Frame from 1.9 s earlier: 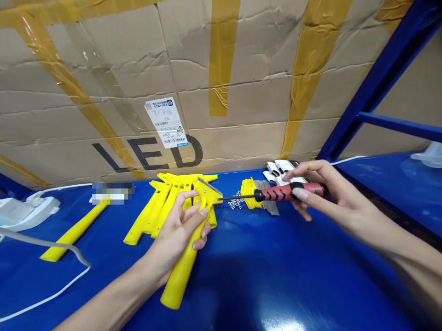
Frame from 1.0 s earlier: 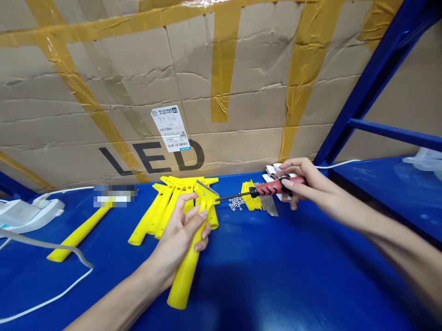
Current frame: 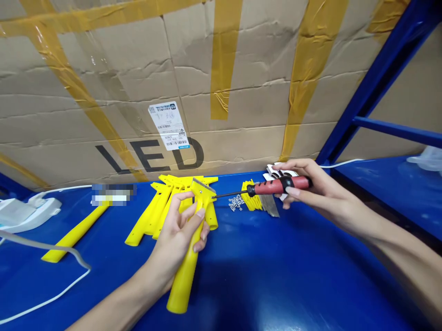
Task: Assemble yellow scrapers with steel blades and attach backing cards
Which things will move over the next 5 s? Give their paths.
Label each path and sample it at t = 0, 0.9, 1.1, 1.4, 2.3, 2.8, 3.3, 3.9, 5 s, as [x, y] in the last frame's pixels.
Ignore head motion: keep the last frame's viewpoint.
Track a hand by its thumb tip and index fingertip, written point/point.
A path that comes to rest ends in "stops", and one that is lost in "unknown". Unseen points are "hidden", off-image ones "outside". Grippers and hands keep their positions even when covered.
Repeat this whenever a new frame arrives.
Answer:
right hand: [286, 180]/[281, 174] [292, 178]/[283, 171] [290, 179]/[284, 179] [286, 182]/[282, 179] [276, 193]/[277, 186] [284, 187]/[287, 179] [279, 194]/[281, 184] [286, 188]/[283, 175] [283, 191]/[287, 179]

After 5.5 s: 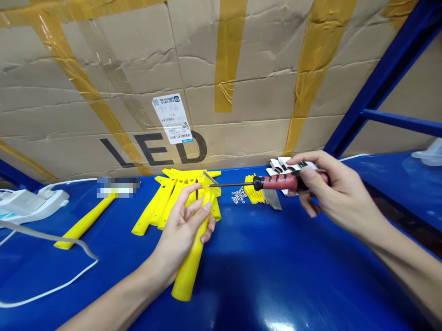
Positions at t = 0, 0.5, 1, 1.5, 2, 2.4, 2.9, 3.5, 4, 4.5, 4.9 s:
right hand: [296, 171]/[289, 165] [296, 175]/[293, 165] [297, 165]/[296, 170] [296, 174]/[289, 164] [300, 166]/[291, 169] [295, 170]/[285, 171] [296, 177]/[291, 167] [295, 175]/[289, 172] [295, 176]/[293, 172] [294, 173]/[291, 175] [282, 192]/[282, 181]

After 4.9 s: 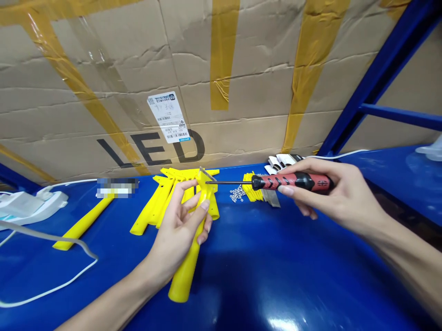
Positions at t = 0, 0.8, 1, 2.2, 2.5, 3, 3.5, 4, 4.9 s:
red and black screwdriver: [274, 182] [280, 190] [280, 206] [268, 220] stops
yellow scraper with blade: [191, 238] [189, 201] [190, 189] [235, 199] [237, 203] [234, 178] [226, 162] [233, 171] [262, 192]
black and white backing card: [278, 163] [278, 163] [278, 163] [305, 168] [302, 169] [289, 156] [266, 172] [266, 194] [252, 189]
left hand: [218, 200]/[202, 189] [215, 170]/[204, 159] [214, 164]/[203, 151] [256, 168]/[264, 182] [253, 169]/[260, 176] [224, 156]/[228, 152] [216, 150]/[216, 149] [228, 154]/[225, 152] [238, 161]/[237, 161]
right hand: [278, 189]/[279, 178] [281, 198]/[270, 183] [277, 213]/[274, 210] [299, 176]/[296, 165] [300, 180]/[295, 163] [291, 164]/[296, 175] [265, 182]/[278, 176] [258, 209]/[257, 181] [260, 198]/[257, 184]

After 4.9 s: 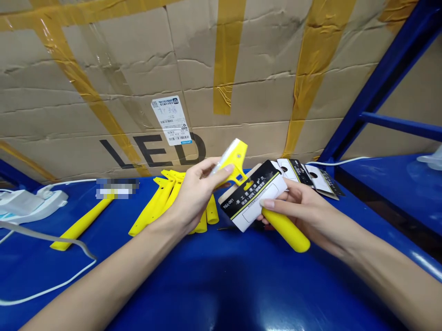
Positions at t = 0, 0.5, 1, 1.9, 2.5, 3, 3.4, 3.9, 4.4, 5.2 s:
yellow scraper with blade: [262, 198] [273, 224] [202, 200] [99, 216] [117, 221] [109, 223] [110, 221] [113, 215] [111, 218] [111, 218]
black and white backing card: [253, 195] [254, 173] [232, 159] [141, 169] [143, 192] [133, 192] [136, 191] stops
left hand: [239, 166]/[238, 166] [210, 151]/[236, 155] [209, 190]/[217, 199] [64, 182]/[73, 192] [99, 211]/[108, 208] [116, 208]/[106, 217] [123, 204]/[117, 209] [125, 200]/[122, 200] [183, 199]/[183, 201] [208, 186]/[208, 190]
right hand: [261, 203]/[257, 189] [250, 176]/[250, 169] [230, 158]/[233, 154] [135, 164]/[137, 165] [137, 187]/[144, 183] [131, 193]/[138, 188] [139, 199]/[141, 195] [135, 191]/[139, 190] [197, 182]/[196, 184] [236, 183]/[237, 185]

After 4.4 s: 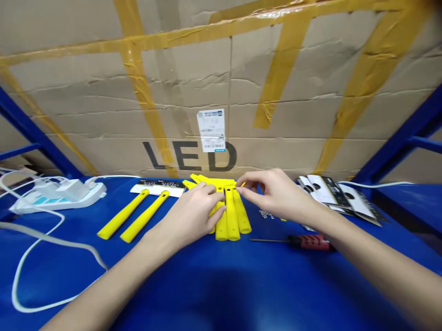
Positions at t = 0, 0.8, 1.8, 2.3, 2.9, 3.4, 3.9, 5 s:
yellow scraper handle: [182, 212] [182, 212] [176, 208] [189, 180] [255, 189] [257, 198] [249, 200] [248, 195]
steel blade: hidden hidden hidden hidden hidden [303, 208] [297, 190] [283, 195]
left hand: [224, 205]/[220, 206] [243, 194]/[242, 198] [190, 202]/[196, 188] [196, 182]/[210, 168] [267, 193]/[268, 184] [267, 204]/[266, 192] [259, 205]/[261, 194] [255, 202]/[258, 191]
right hand: [241, 190]/[237, 192] [273, 195]/[272, 197] [230, 195]/[228, 196] [241, 191]/[242, 190] [293, 192]/[296, 199] [309, 215]/[307, 210] [307, 194]/[293, 185] [277, 192]/[274, 177]

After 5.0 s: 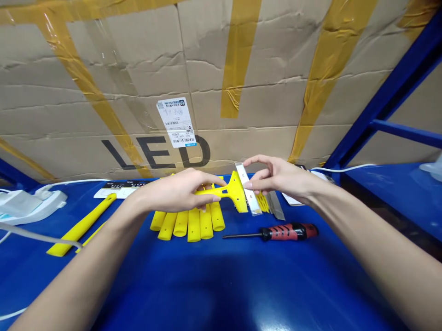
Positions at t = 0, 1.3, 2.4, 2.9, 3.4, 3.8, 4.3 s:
steel blade: [249, 189] [244, 200] [241, 196] [239, 194] [238, 194] [237, 193] [245, 200]
yellow clamp plate: hidden hidden [265, 192] [255, 177] [258, 175] [243, 191] [237, 193]
right hand: [242, 187]/[242, 170] [236, 197]/[231, 179] [268, 195]/[261, 185] [251, 179]/[255, 167] [246, 176]/[260, 173] [238, 191]/[249, 181] [231, 192]/[238, 188]

